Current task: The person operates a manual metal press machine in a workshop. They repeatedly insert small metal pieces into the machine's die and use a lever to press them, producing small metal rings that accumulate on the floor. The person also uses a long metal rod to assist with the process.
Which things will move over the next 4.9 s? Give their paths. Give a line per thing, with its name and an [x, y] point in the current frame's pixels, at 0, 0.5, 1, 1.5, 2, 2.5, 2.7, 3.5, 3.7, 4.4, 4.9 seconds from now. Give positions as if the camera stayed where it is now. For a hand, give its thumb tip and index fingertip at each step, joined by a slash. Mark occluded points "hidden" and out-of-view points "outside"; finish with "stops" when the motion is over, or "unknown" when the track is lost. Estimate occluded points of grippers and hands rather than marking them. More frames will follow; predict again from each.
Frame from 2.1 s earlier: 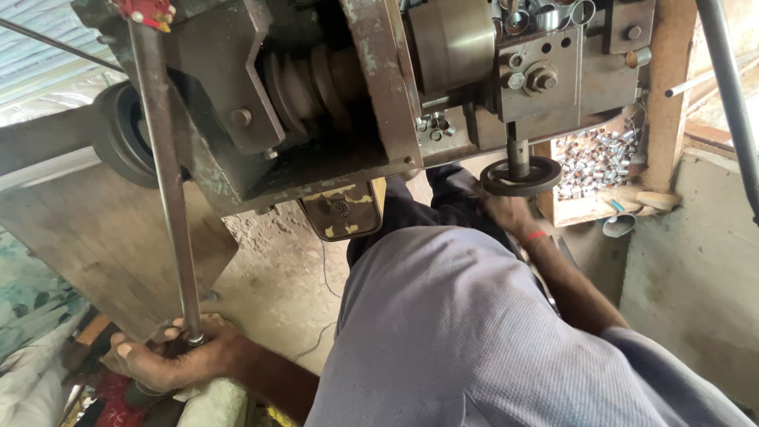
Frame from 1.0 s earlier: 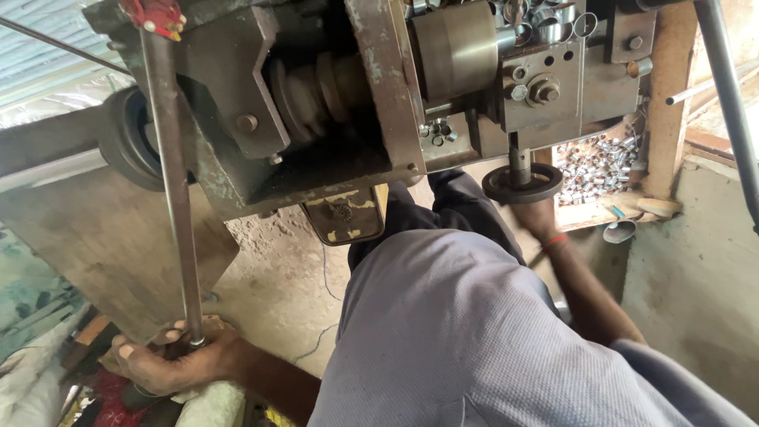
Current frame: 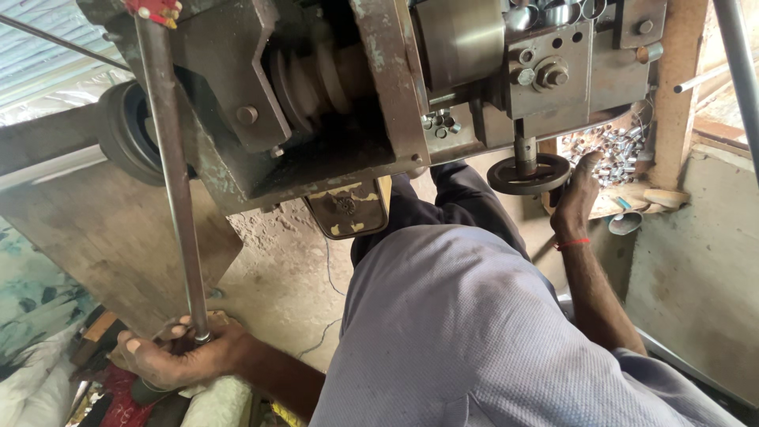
right hand: [600, 159]/[555, 186] [500, 172]/[500, 173] [525, 184]/[517, 172] [516, 178]/[517, 167] [591, 166]/[545, 184] [599, 161]/[550, 186] [586, 169]/[551, 188] [516, 179]/[511, 173] [487, 191]/[488, 196] [584, 164]/[545, 168] [591, 164]/[550, 187]

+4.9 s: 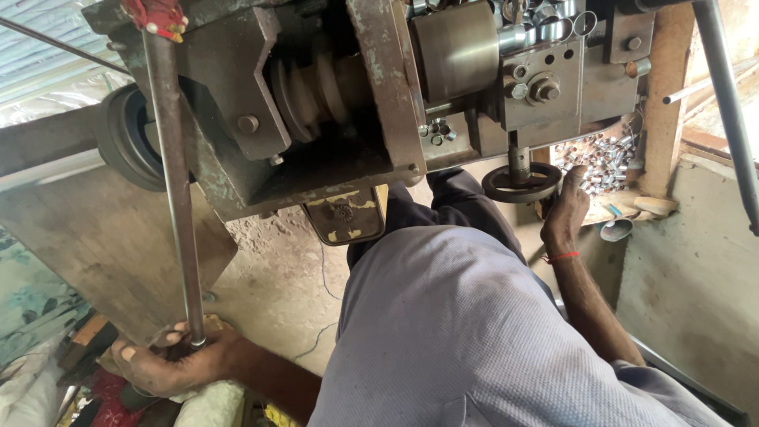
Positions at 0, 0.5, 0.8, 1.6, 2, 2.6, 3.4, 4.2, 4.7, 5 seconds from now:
long steel lever: [177, 186] [174, 193] [171, 194] [170, 186] [173, 191] [154, 166] [191, 122] [197, 124] [218, 129] [181, 146]
black metal handwheel: [522, 183] [523, 179] [523, 179] [515, 179] [511, 184] [482, 228] stops
pile of shiny metal rings: [547, 20] [547, 20] [547, 20] [547, 20] [547, 20] [547, 20] [515, 48] [513, 68] [533, 105] [499, 92]
left hand: [186, 320]/[129, 350] [172, 331]/[133, 352] [169, 329]/[135, 352] [178, 343]/[146, 340] [153, 352]/[151, 325] [127, 330]/[123, 306] [140, 252]/[141, 243] [149, 252]/[148, 239] [165, 242]/[164, 230] [146, 267]/[146, 260]
right hand: [586, 171]/[547, 193] [579, 161]/[546, 194] [484, 195]/[484, 196] [488, 211]/[481, 210] [488, 187]/[488, 183] [525, 169]/[537, 163] [523, 65]/outside [528, 41]/outside [548, 39]/[547, 11] [518, 33]/outside

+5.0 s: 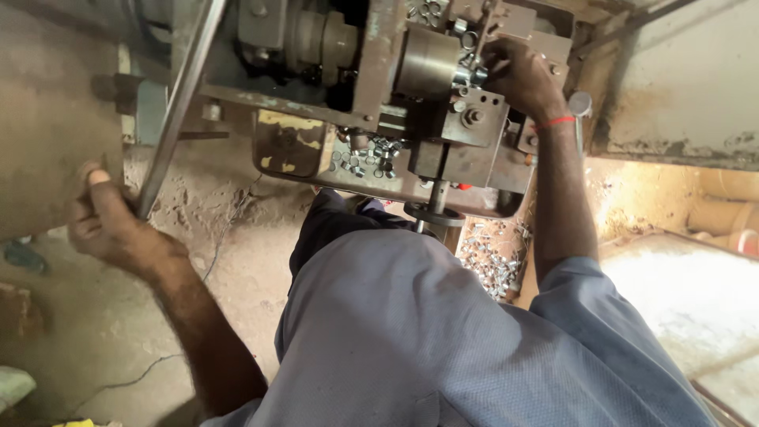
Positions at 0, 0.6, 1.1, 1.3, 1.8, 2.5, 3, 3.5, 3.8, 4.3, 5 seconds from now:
long steel lever: [189, 77] [178, 90] [182, 88] [182, 89] [189, 87] [191, 93] [163, 103] [151, 97] [145, 88] [152, 85] [158, 86]
pile of shiny metal rings: [478, 62] [474, 42] [480, 23] [483, 15] [493, 11] hidden hidden hidden hidden hidden hidden
left hand: [100, 179]/[103, 173] [105, 207]/[107, 198] [124, 210]/[126, 201] [127, 212]/[128, 202] [139, 215]/[135, 204] [147, 227]/[151, 221] [122, 238]/[127, 233] [119, 241]/[114, 227] [120, 243]/[112, 232] [120, 230]/[113, 227] [125, 232]/[122, 229]
right hand: [486, 81]/[484, 55] [469, 57]/[464, 41] [480, 30]/[460, 13] [482, 14]/outside outside [489, 14]/outside [527, 21]/[524, 7] [522, 64]/[514, 56] [481, 60]/[510, 31] [501, 49]/[517, 16] [528, 38]/[531, 20]

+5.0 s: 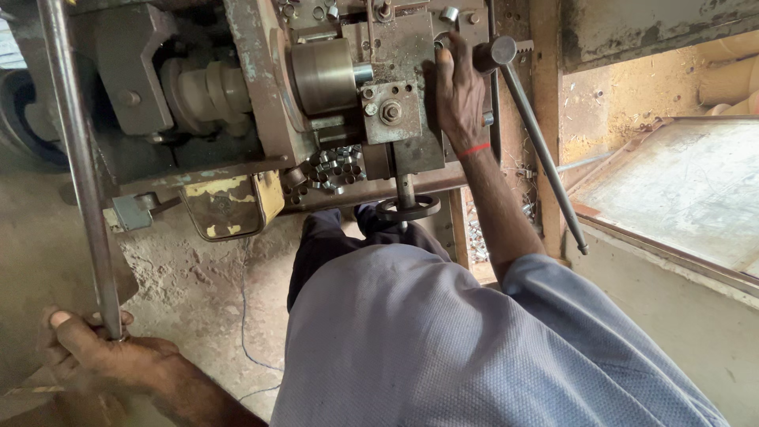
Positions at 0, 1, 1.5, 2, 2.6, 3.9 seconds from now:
long steel lever: [82, 170] [88, 166] [74, 163] [64, 161] [60, 159] [78, 168]
left hand: [67, 321]/[67, 316] [69, 315]/[73, 311] [58, 321]/[48, 308] [48, 320]/[40, 304] [45, 326]/[28, 313] [56, 325]/[51, 309]
right hand: [450, 51]/[453, 32] [423, 66]/[449, 33] [450, 120]/[449, 120] [520, 61]/[516, 57] [505, 52]/[516, 41] [451, 85]/[458, 67]

